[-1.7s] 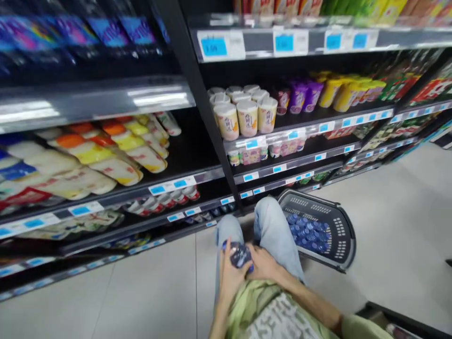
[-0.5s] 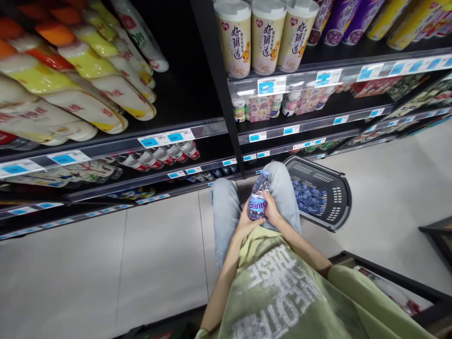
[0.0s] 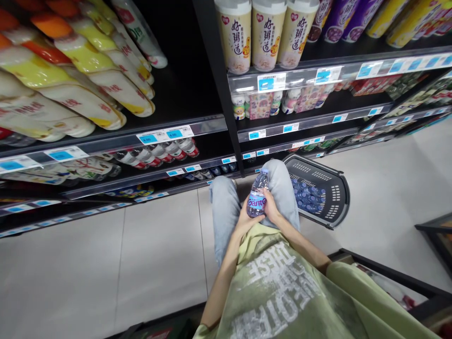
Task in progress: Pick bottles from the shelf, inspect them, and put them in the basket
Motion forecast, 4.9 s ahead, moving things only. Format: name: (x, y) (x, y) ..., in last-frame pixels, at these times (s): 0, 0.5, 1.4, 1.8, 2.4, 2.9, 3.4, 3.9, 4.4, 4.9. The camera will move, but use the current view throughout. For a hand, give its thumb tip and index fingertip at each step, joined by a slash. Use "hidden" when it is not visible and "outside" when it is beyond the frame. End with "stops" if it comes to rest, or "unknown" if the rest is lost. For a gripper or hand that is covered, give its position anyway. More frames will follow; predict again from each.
left hand: (264, 216)/(253, 193) (265, 216)/(251, 194) (262, 218)/(254, 195) (256, 216)/(254, 199) (255, 214)/(257, 204) (264, 213)/(256, 202) (262, 217)/(261, 212) (262, 218)/(261, 207) (261, 218)/(256, 205) unknown

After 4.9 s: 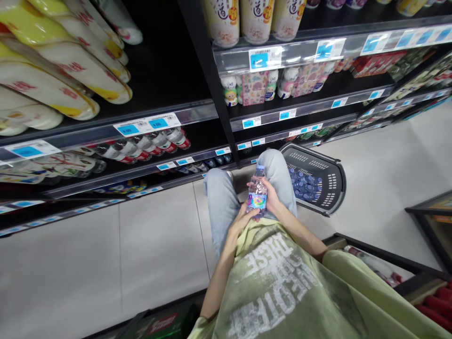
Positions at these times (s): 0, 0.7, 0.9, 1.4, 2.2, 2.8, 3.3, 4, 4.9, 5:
small water bottle with blue cap: (258, 193) (258, 193) (254, 191) (253, 190) (258, 203) (316, 175) (294, 167) (277, 175) hidden hidden
right hand: (259, 177)/(254, 178) (259, 176)/(254, 178) (256, 179)/(252, 179) (254, 182)/(252, 180) (264, 201)/(263, 197) (330, 168)/(327, 176) (294, 159)/(296, 165) (278, 168)/(279, 168) (257, 156)/(257, 154) (252, 158)/(255, 153)

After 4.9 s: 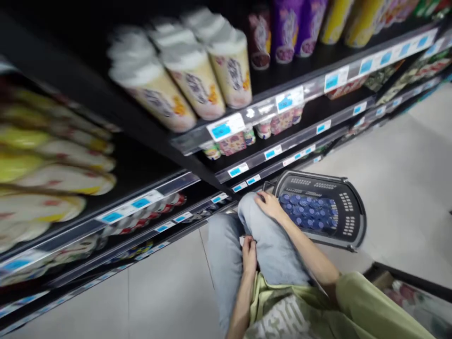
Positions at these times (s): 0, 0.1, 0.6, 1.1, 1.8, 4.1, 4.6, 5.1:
left hand: (255, 239)/(254, 244) (254, 240)/(253, 244) (254, 249)/(252, 249) (250, 253)/(249, 256) unknown
right hand: (257, 197)/(257, 194) (252, 201)/(254, 193) (239, 216)/(236, 203) (241, 213)/(239, 201) (253, 201)/(250, 195) unknown

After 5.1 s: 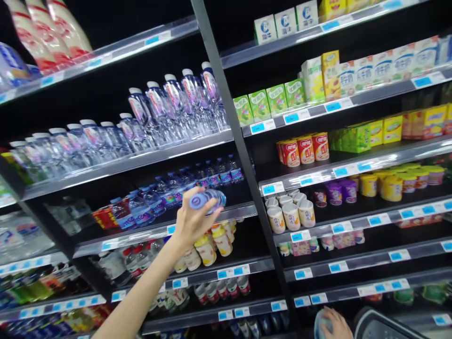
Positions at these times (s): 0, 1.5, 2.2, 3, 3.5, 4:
small water bottle with blue cap: (208, 201) outside outside outside outside outside
left hand: (218, 205)/(212, 201) outside outside outside outside outside
right hand: (322, 323)/(319, 316) outside outside outside outside (318, 330)/(308, 333)

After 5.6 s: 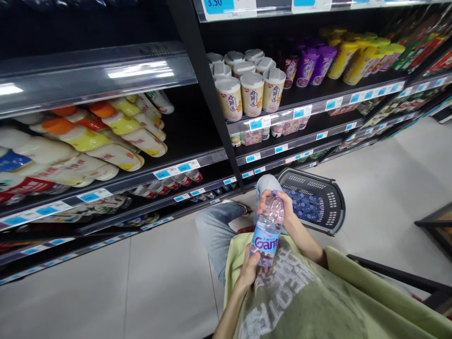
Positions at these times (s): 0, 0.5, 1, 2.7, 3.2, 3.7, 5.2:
small water bottle with blue cap: (268, 232) (267, 227) (262, 223) (252, 226) (257, 229) (284, 229) (319, 192)
left hand: (257, 252)/(269, 251) (270, 250)/(267, 237) (251, 248)/(260, 242) (234, 229)/(250, 242) (239, 229)/(248, 247) (264, 223)/(267, 237) (284, 183)/(284, 185)
right hand: (273, 189)/(261, 195) (270, 189)/(258, 194) (262, 192)/(257, 192) (256, 198)/(257, 201) (263, 204)/(265, 210) (297, 219)/(292, 221) (314, 179)/(318, 184)

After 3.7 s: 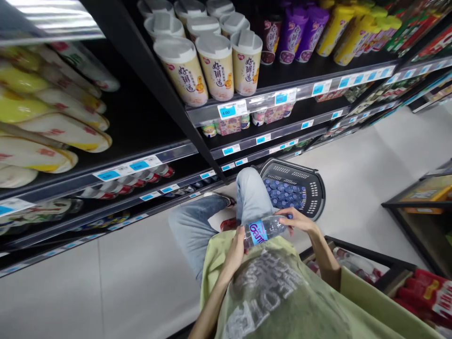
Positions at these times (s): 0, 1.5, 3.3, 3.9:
small water bottle with blue cap: (264, 230) (302, 183) (288, 182) hidden
left hand: (243, 225)/(246, 239) (267, 177)/(267, 179) stops
right hand: (277, 220)/(273, 220) (297, 171)/(301, 175) (281, 178)/(284, 177) (254, 196)/(261, 185)

